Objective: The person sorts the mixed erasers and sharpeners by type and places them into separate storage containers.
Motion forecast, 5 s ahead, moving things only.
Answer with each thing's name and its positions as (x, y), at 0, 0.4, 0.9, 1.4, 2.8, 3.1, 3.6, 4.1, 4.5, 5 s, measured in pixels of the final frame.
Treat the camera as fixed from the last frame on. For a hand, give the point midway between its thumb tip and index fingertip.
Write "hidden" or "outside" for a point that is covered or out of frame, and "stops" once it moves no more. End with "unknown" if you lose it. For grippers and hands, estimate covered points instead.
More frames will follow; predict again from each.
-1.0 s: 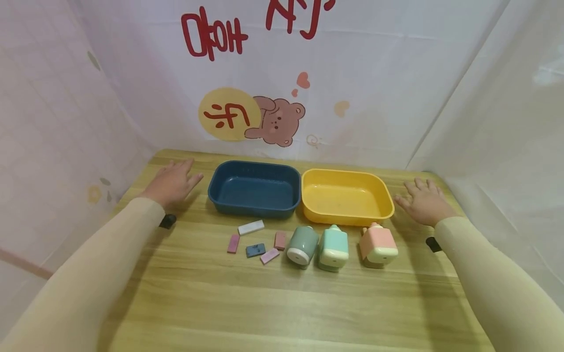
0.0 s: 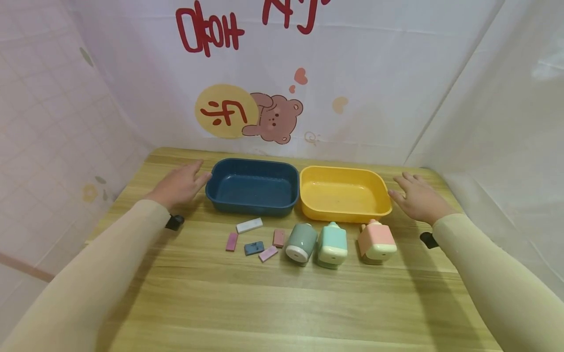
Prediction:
pink pencil sharpener: (377, 241) (377, 241) (377, 241) (377, 241) (371, 244) (372, 243) (371, 241) (369, 237) (366, 233) (350, 214)
left hand: (206, 167) (211, 169) (213, 173) stops
right hand: (393, 185) (391, 184) (377, 187) (366, 209) (366, 244) (367, 244) (368, 245) (369, 240) (366, 236) (351, 217)

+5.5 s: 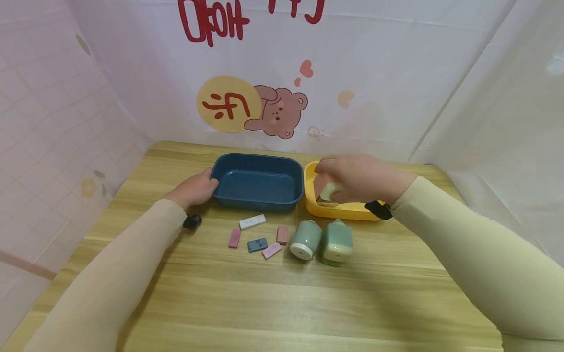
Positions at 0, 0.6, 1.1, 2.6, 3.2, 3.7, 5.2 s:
pink pencil sharpener: (328, 189) (286, 167) (262, 163) (236, 179) stops
right hand: (327, 188) (281, 165) (253, 162) (228, 179) stops

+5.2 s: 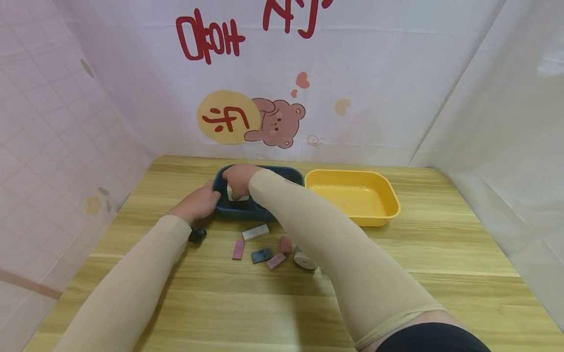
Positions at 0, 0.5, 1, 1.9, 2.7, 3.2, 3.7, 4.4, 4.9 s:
right hand: (227, 189) (226, 185) (241, 170) (308, 188) (333, 234) (336, 249) stops

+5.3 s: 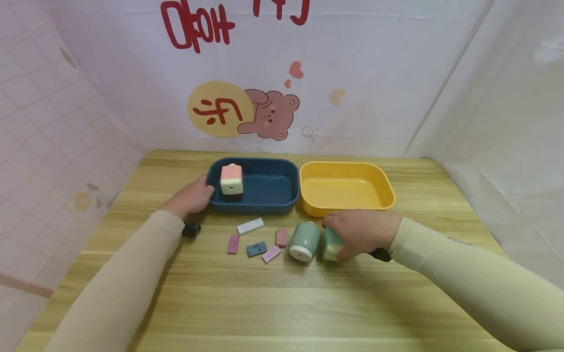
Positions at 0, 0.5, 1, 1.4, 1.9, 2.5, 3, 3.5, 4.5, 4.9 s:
mint green boxy pencil sharpener: (335, 243) (336, 243) (337, 242) (339, 237) (338, 232) (335, 225) (335, 223) (334, 215) (323, 201) (313, 194)
right hand: (334, 246) (335, 246) (338, 245) (339, 240) (339, 234) (335, 224) (335, 221) (333, 213) (324, 198) (313, 193)

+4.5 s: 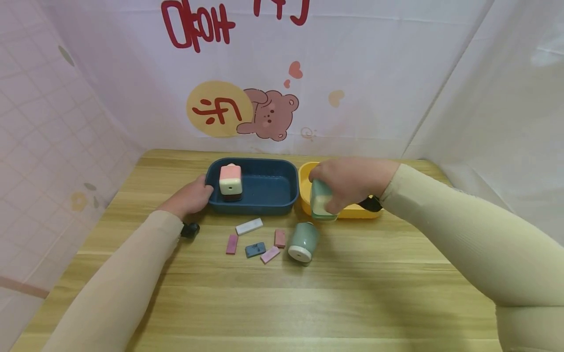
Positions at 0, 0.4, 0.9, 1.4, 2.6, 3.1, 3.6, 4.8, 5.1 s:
mint green boxy pencil sharpener: (323, 199) (313, 193) (298, 183) (282, 177) (262, 175) (259, 175) (258, 178) (255, 181) (254, 181)
right hand: (324, 197) (313, 192) (294, 181) (278, 175) (253, 174) (251, 175) (252, 180) stops

